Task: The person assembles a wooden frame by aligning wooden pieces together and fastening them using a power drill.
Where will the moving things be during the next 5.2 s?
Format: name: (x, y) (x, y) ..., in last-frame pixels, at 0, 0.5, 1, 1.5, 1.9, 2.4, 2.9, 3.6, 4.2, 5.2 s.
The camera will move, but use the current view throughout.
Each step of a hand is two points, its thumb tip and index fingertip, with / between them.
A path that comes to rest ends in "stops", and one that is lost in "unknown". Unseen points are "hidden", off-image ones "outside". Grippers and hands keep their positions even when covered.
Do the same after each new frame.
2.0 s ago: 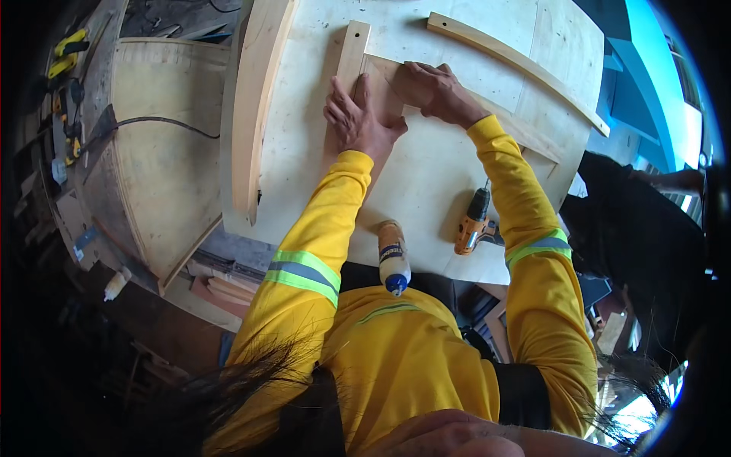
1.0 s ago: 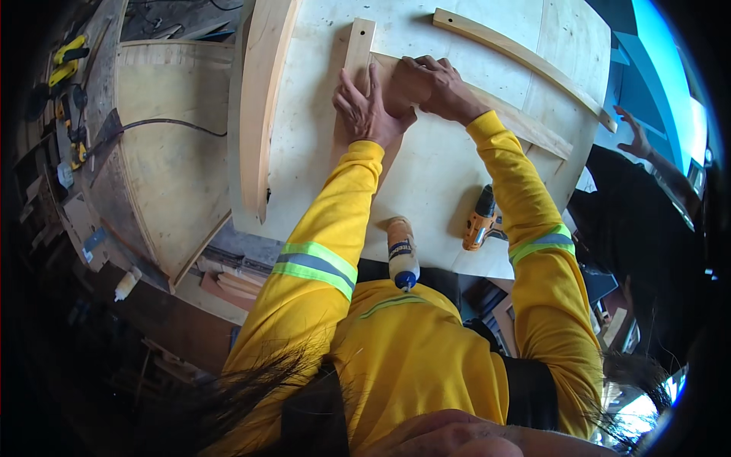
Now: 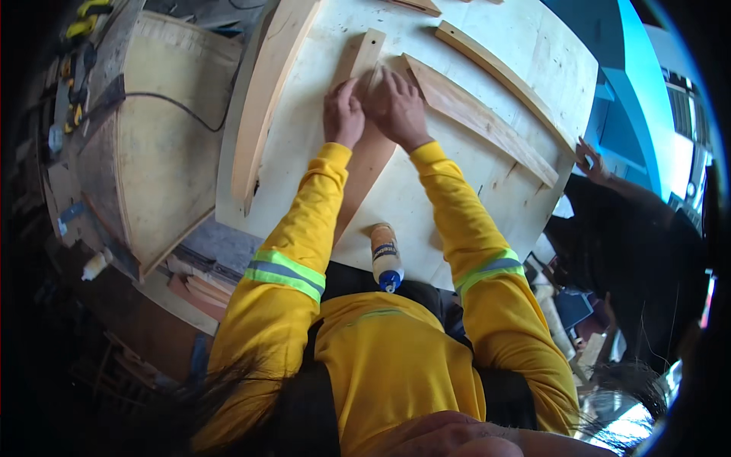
orange and black cordless drill: (463, 233) (463, 233) (463, 233) (457, 233) (492, 206) (431, 38) (398, 32) (411, 29) (367, 28) (472, 235)
straight wooden post with holes: (362, 69) (337, 130) (333, 148) (360, 67) (360, 59) (365, 62) (339, 137) (339, 137) (339, 137) (341, 146)
short tapered wooden board: (368, 160) (380, 188) (386, 194) (401, 179) stops
left hand: (363, 95)/(347, 71) (361, 83)/(337, 62) (352, 79)/(332, 58) (358, 79)/(336, 56) (363, 88)/(346, 56) (372, 95)/(356, 62) (356, 48)/(335, 30) (395, 6)/(398, 7) (361, 16)/(368, 8) (352, 98)/(334, 82)
right hand: (364, 110)/(381, 67) (380, 146)/(413, 106) (389, 154)/(429, 120) (467, 243)/(479, 212) (478, 235)/(487, 181) (422, 64)/(416, 53) (398, 59)/(395, 46) (398, 58)/(397, 49) (373, 48)/(380, 48) (466, 245)/(493, 222)

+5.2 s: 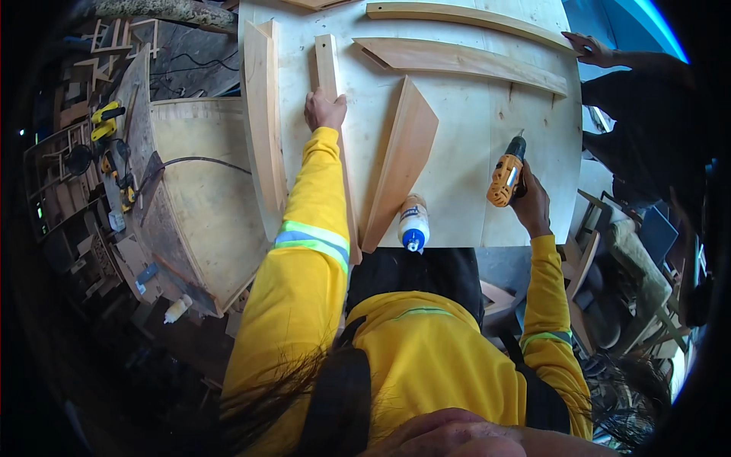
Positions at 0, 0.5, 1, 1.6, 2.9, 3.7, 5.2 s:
orange and black cordless drill: (506, 178) (495, 174) (492, 174) (508, 177) (310, 24) (322, 22) (476, 134)
straight wooden post with holes: (340, 139) (333, 129) (319, 60) (328, 58) hidden (325, 57) (325, 67)
left hand: (342, 98)/(322, 92) (353, 139)/(317, 124) (345, 65)/(313, 59) (350, 73)/(323, 65) unknown
right hand: (507, 192)/(523, 157) (501, 170)/(508, 129) (454, 115)/(443, 67) (516, 202)/(529, 165) (344, 41)/(339, 32) (357, 41)/(354, 32) (513, 157)/(528, 121)

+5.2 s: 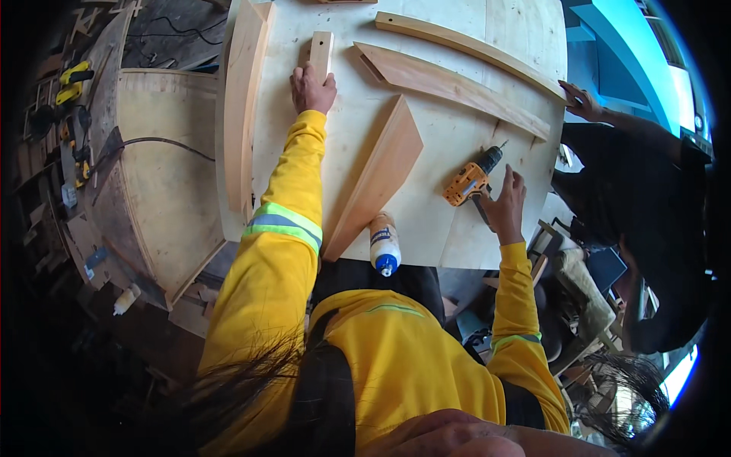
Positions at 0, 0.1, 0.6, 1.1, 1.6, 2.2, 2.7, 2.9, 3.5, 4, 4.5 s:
straight wooden post with holes: (320, 63) (318, 70) (324, 125) (323, 137) (327, 81) (321, 81) (319, 81) (315, 115) (315, 115) (323, 86) (324, 82)
short tapered wooden board: (380, 171) (380, 171) (346, 155) (346, 156) (346, 98) (348, 96) (342, 94) (333, 123) (327, 136) (344, 101) (356, 140)
long tapered wooden board: (455, 87) (455, 87) (455, 87) (455, 87) (455, 87) (428, 88) (433, 96) (431, 96) stops
left hand: (335, 77)/(307, 62) (340, 87)/(303, 66) (363, 171)/(315, 131) (356, 194)/(335, 150) (368, 100)/(336, 82) (360, 101)/(324, 85) (363, 101)/(332, 80) (394, 111)/(372, 70) (388, 111)/(357, 68) (374, 121)/(317, 92) (378, 119)/(342, 79)
right hand: (487, 191)/(511, 162) (449, 182)/(471, 147) (371, 143)/(376, 112) (375, 123)/(379, 95) (393, 130)/(386, 94) (422, 104)/(403, 67) (417, 112)/(397, 75) (419, 116)/(399, 80) (422, 109)/(402, 73) (400, 111)/(384, 71) (391, 105)/(372, 69)

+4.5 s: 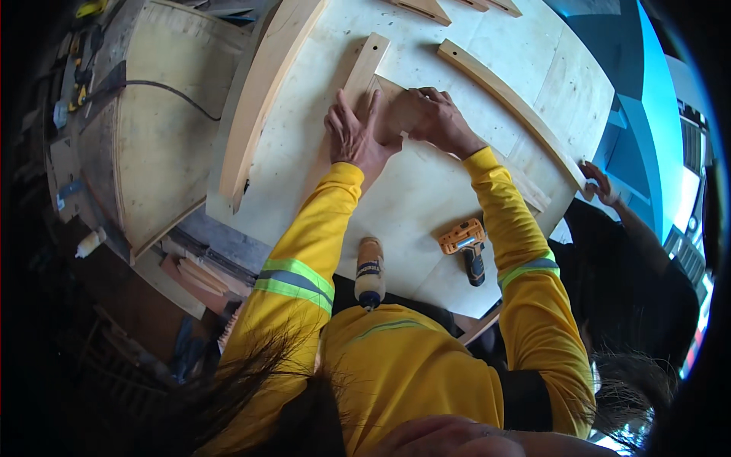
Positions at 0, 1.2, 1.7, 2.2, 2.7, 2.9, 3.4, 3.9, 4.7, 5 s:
curved wooden rail with holes: (521, 107) (521, 107) (517, 117) (496, 117) (489, 116) (485, 121) (509, 124) (495, 127) (479, 125) (480, 121)
right hand: (416, 133)/(410, 90) (410, 121)/(403, 88) (467, 91)/(469, 66) (447, 92)/(443, 75) (473, 118)/(474, 98) (464, 117)/(464, 100) (479, 101)/(479, 90) (464, 113)/(460, 98) (441, 146)/(448, 90) (444, 152)/(444, 89)

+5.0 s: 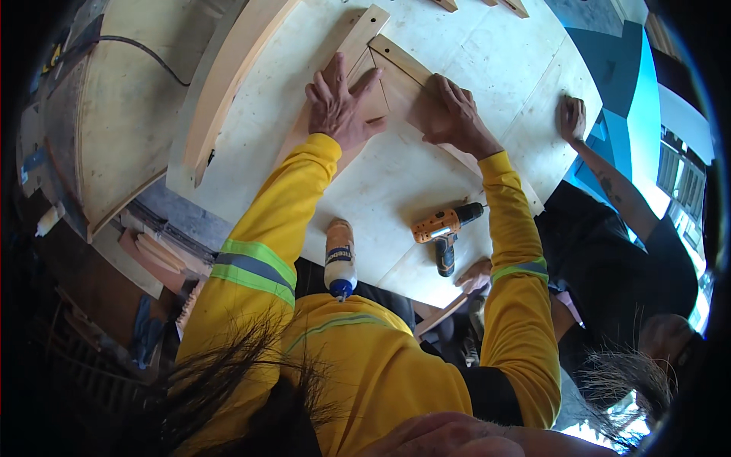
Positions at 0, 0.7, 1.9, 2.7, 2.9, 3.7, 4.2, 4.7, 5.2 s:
long tapered wooden board: (434, 117) (441, 128) (443, 125) (441, 129) (442, 131) (453, 127) stops
curved wooden rail with holes: (466, 112) (474, 104) (474, 104) (474, 104) (474, 104) (474, 104) (649, 166) (522, 115) (490, 118)
left hand: (379, 120)/(377, 69) (380, 124)/(377, 71) (378, 120)/(354, 61) (378, 119)/(388, 77) stops
right hand: (428, 138)/(438, 75) (444, 152)/(444, 113) (422, 134)/(445, 98) (421, 132)/(442, 97) (419, 133)/(440, 99) (506, 128)/(533, 113) (609, 146)/(611, 132) (525, 140)/(532, 143) (502, 140)/(505, 120)

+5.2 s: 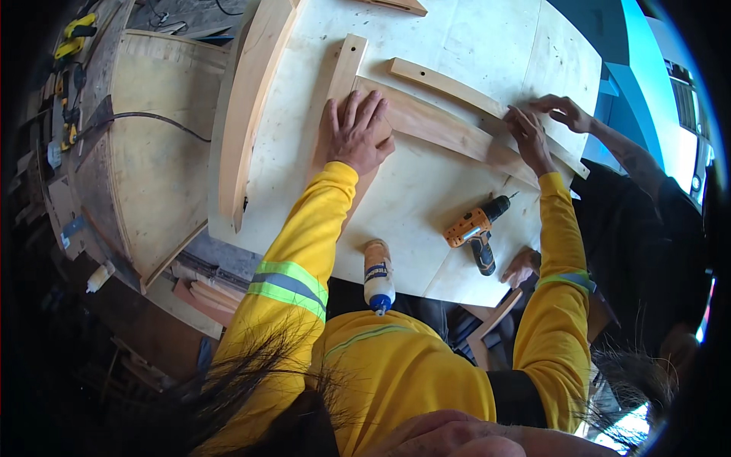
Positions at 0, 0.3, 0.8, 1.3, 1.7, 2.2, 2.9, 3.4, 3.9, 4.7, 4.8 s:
short tapered wooden board: (363, 181) (363, 181) (363, 181) (363, 181) (363, 181) (363, 181) (362, 181) (365, 179) (367, 141) (370, 135) (370, 132)
curved wooden rail with holes: (493, 107) (479, 114) (469, 113) (475, 116) (475, 120) (473, 121) (475, 122) (473, 114) (468, 114) (473, 114) (476, 116)
right hand: (511, 125)/(508, 105) (497, 129)/(492, 111) (477, 128)/(477, 109) (437, 106)/(444, 96) (422, 91)/(436, 94) (418, 98)/(421, 92) (414, 92)/(420, 86) (413, 93)/(412, 77) (424, 138)/(399, 97) (422, 133)/(393, 98) (422, 134)/(393, 99)

